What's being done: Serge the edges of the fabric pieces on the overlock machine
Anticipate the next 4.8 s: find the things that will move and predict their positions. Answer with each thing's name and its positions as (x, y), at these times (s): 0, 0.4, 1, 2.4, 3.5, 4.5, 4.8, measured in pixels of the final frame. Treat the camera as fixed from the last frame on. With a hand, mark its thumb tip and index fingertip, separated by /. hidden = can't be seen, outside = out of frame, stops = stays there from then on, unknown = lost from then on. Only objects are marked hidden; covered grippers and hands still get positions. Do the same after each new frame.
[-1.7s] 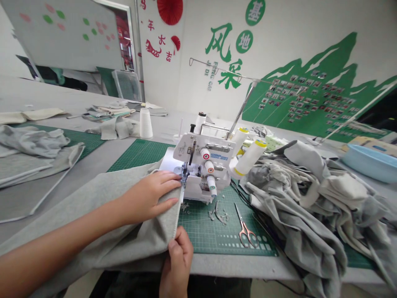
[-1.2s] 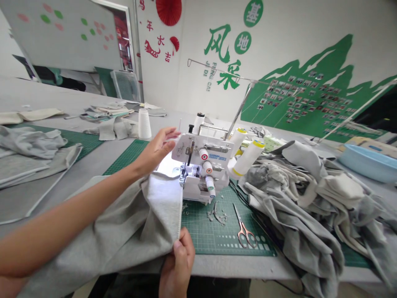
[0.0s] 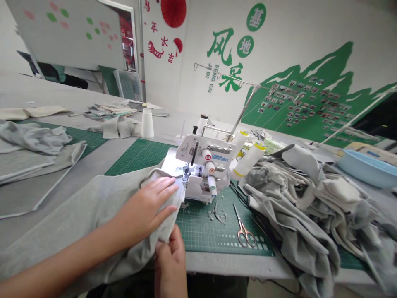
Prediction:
light grey fabric piece: (105, 214) (111, 215) (113, 215) (116, 225) (115, 223) stops
left hand: (174, 205)/(180, 187) (177, 209)/(183, 189) (178, 209)/(185, 188) (182, 188)/(182, 173) (180, 227)/(181, 198) (179, 221)/(182, 195) (179, 221)/(182, 195)
right hand: (157, 237)/(156, 233) (169, 240)/(159, 253) (171, 240)/(159, 251) (164, 249)/(151, 249) (166, 242)/(154, 256) stops

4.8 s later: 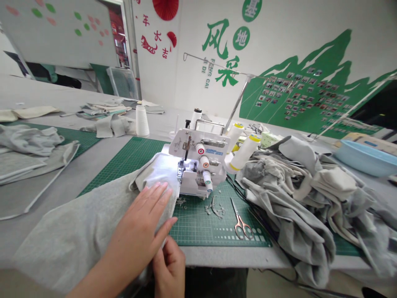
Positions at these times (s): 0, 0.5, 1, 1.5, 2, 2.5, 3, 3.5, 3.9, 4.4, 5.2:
left hand: (172, 217)/(174, 191) (177, 210)/(175, 184) (180, 201)/(176, 178) (182, 198)/(177, 175) (164, 234)/(167, 202) (173, 222)/(177, 194) (176, 216)/(177, 189) (176, 213)/(176, 188) (176, 213)/(177, 188) (178, 208)/(177, 184) (173, 224)/(173, 194)
right hand: (158, 241)/(148, 255) (152, 245)/(148, 255) (151, 247)/(149, 253) (149, 246)/(149, 255) (159, 247)/(153, 256) (156, 248)/(148, 243) (156, 248)/(151, 253) (154, 247)/(149, 252) (154, 247)/(149, 252) (155, 246)/(149, 248) (160, 241)/(155, 236)

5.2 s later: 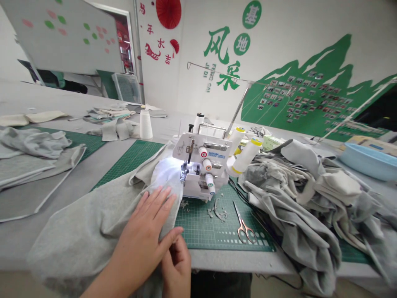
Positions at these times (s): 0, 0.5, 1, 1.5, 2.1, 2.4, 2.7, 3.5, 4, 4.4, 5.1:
light grey fabric piece: (110, 220) (112, 220) (113, 221) (114, 220) (116, 219) (115, 219) (115, 219) (123, 225) (126, 226) (128, 225) (115, 218)
left hand: (177, 225)/(177, 196) (177, 212)/(179, 190) (172, 201)/(180, 184) (175, 196)/(179, 180) (178, 193)/(180, 177) (178, 192)/(180, 176) (178, 190)/(180, 175) (132, 187)/(131, 193) (134, 194)/(130, 200) (133, 187)/(133, 191) (171, 226)/(175, 198)
right hand: (164, 242)/(159, 238) (159, 244)/(154, 240) (165, 238)/(155, 247) (166, 233)/(157, 237) (191, 208)/(186, 216) (200, 211)/(199, 205) (181, 214)/(177, 214) (159, 229)/(163, 241) (163, 229)/(164, 239) (163, 232)/(160, 240) (162, 236)/(166, 252)

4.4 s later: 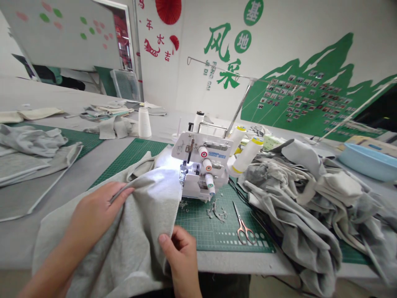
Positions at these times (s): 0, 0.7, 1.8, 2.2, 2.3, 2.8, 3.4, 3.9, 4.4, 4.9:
light grey fabric piece: (124, 228) (110, 220) (111, 217) (111, 215) (111, 215) (112, 213) (113, 211) (113, 210) (116, 208) (116, 205)
left hand: (130, 188)/(130, 191) (169, 229)/(174, 200) (173, 211)/(178, 188) (174, 208)/(178, 186) (175, 207)/(178, 184) (174, 221)/(178, 189) (161, 228)/(174, 201) (163, 226)/(174, 195) (164, 211)/(177, 192) (158, 201)/(176, 186)
right hand: (161, 234)/(158, 243) (160, 238)/(164, 255) (159, 238)/(160, 256) (159, 238)/(156, 254) (158, 238)/(156, 254) (155, 245)/(157, 253) (153, 234)/(146, 256) (151, 239)/(152, 247) (150, 234)/(148, 247) (155, 227)/(146, 236)

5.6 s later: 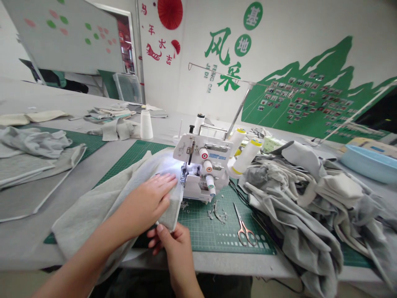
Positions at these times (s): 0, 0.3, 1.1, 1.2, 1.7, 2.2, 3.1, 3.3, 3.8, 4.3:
left hand: (167, 194)/(179, 182) (166, 196)/(178, 185) (163, 220)/(177, 209) (163, 219)/(178, 207) (163, 212)/(178, 200) (163, 210)/(178, 197) (160, 206)/(176, 195) (162, 206)/(176, 192) (165, 204)/(178, 188) (168, 203)/(179, 185)
right hand: (157, 223)/(152, 232) (157, 220)/(152, 229) (166, 214)/(156, 226) (165, 215)/(155, 227) (154, 222)/(143, 240) (152, 226)/(144, 244) (150, 231)/(140, 240) stops

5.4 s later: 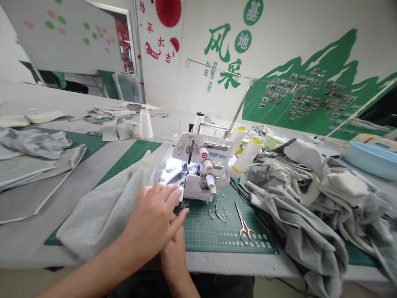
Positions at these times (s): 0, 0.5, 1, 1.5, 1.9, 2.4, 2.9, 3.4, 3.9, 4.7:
light grey fabric piece: (118, 203) (116, 198) (121, 213) (123, 217) (124, 213) (118, 213) (122, 212) (126, 214) (132, 226) (138, 223)
left hand: (184, 206)/(183, 194) (180, 188)/(174, 192) (179, 142)/(176, 150) (192, 125)/(198, 139) (180, 137)/(180, 147) (171, 191)/(181, 188) (179, 207)/(187, 192) (171, 206)/(179, 195) (167, 190)/(169, 190) (177, 136)/(188, 140)
right hand: (155, 221)/(149, 216) (145, 201)/(140, 203) (134, 203)/(136, 218) (135, 204)/(133, 217) (136, 207)/(138, 221) (130, 226)/(138, 243) (154, 245)/(166, 265) (178, 214)/(177, 195) (180, 215)/(179, 197) (179, 219)/(179, 198)

